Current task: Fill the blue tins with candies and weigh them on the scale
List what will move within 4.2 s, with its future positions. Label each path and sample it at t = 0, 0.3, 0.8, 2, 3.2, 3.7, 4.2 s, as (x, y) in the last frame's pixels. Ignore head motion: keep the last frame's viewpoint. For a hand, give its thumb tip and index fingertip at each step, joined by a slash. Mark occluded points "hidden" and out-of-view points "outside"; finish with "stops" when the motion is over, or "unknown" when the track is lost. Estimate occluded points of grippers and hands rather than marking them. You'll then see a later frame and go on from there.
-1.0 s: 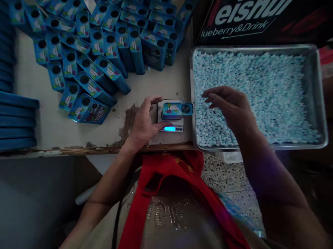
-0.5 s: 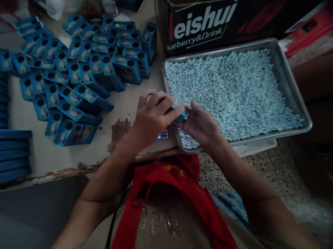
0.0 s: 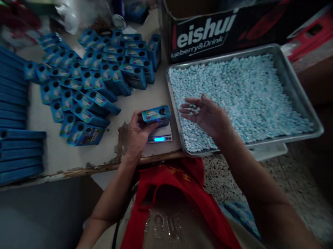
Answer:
blue candy tin: (156, 116) (158, 123) (158, 123) (158, 123) (12, 124) (23, 129) (28, 127)
blue candy tin: (85, 135) (85, 135) (85, 135) (85, 135) (94, 139) (162, 126) (162, 122)
left hand: (160, 121)/(149, 114) (154, 134)/(144, 115) (124, 145)/(118, 140) (139, 138)/(136, 134) (19, 112)/(6, 114) (38, 123)/(26, 117) (69, 136)/(61, 139)
right hand: (193, 98)/(183, 106) (160, 97)/(158, 99) (139, 94)/(138, 94) (179, 116)/(181, 115) (98, 138)/(99, 137) (162, 130)/(163, 130) (193, 131)/(192, 122)

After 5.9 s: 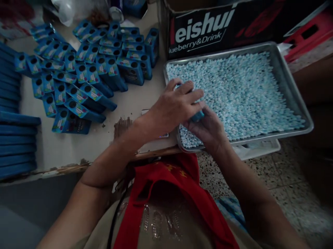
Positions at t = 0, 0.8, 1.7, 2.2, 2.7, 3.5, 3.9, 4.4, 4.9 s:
blue candy tin: (191, 107) (154, 115) (156, 121) (156, 121) (156, 121) (168, 109) (155, 115) stops
left hand: (198, 104)/(199, 110) (156, 122)/(142, 110) (118, 129)/(109, 126) (137, 128)/(125, 116) (153, 128)/(142, 116) (163, 112)/(164, 104) (158, 124)/(149, 112) (158, 126)/(145, 106) (158, 126)/(145, 107)
right hand: (198, 99)/(182, 110) (190, 104)/(188, 102) (198, 89)/(203, 84) (231, 70)/(231, 57) (207, 90)/(206, 87) (186, 94)/(183, 104) (185, 103)/(181, 101) (181, 104)/(183, 105) (182, 103)/(183, 104)

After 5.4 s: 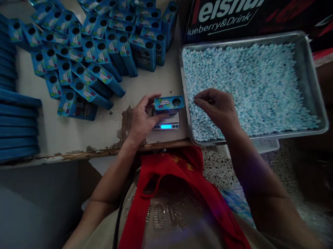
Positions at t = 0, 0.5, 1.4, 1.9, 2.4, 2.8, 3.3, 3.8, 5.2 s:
blue candy tin: (169, 104) (178, 98) (169, 97) (167, 101) (166, 98) (155, 101) outside outside outside
left hand: (170, 114)/(161, 98) (170, 100)/(180, 89) (167, 111)/(182, 101) (156, 108)/(166, 97) (160, 105)/(161, 92) (160, 108)/(152, 96) (29, 55)/outside outside (83, 113)/(72, 106)
right hand: (195, 100)/(196, 100) (196, 92)/(192, 94) (181, 100)/(181, 100) (176, 98)/(177, 96) (180, 92)/(175, 92) (166, 94)/(158, 89) unknown

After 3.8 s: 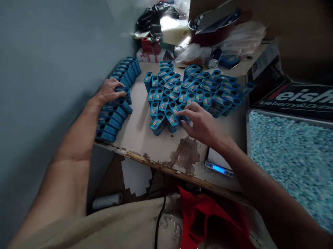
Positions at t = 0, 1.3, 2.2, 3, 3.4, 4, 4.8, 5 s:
blue candy tin: (122, 93) (138, 100) stops
blue candy tin: (158, 124) (158, 124) (240, 143) (274, 145) (233, 143) (239, 146) stops
left hand: (126, 92)/(124, 87) (172, 127)/(169, 121) (255, 154)/(243, 138) (286, 157)/(271, 139) (241, 152)/(228, 136) (216, 139)/(209, 132) (211, 141)/(206, 134) (211, 141)/(206, 134)
right hand: (181, 121)/(173, 117) (256, 175)/(251, 159) outside/(314, 150) outside (295, 158)/(289, 157) (262, 147)/(265, 145) (260, 148)/(256, 148) (261, 147)/(260, 148)

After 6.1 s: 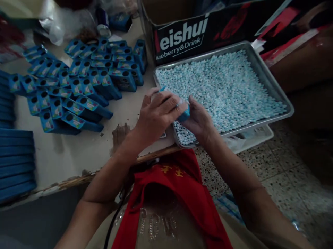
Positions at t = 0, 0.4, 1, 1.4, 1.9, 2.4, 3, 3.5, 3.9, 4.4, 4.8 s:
blue candy tin: (177, 106) (169, 108) (160, 111) (147, 109) (148, 118) stops

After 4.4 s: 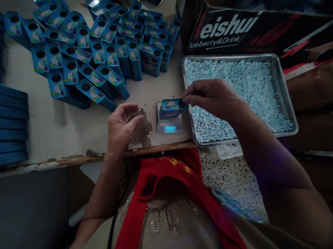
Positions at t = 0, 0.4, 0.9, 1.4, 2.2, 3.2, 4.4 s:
blue candy tin: (174, 107) (174, 107) (174, 107) (174, 107) (178, 106) outside outside
blue candy tin: (96, 95) (96, 95) (96, 95) (96, 95) (96, 95) (95, 104) (167, 110)
left hand: (143, 117)/(136, 109) (144, 118)/(137, 110) (145, 115)/(138, 108) (159, 106)/(152, 96) (176, 113)/(182, 102) (30, 81)/(2, 74) (165, 121)/(160, 103)
right hand: (177, 102)/(184, 102) (177, 106)/(180, 106) (185, 101)/(179, 100) (201, 92)/(197, 90) (192, 100)/(187, 97) (88, 105)/(97, 110) (195, 106)/(194, 99)

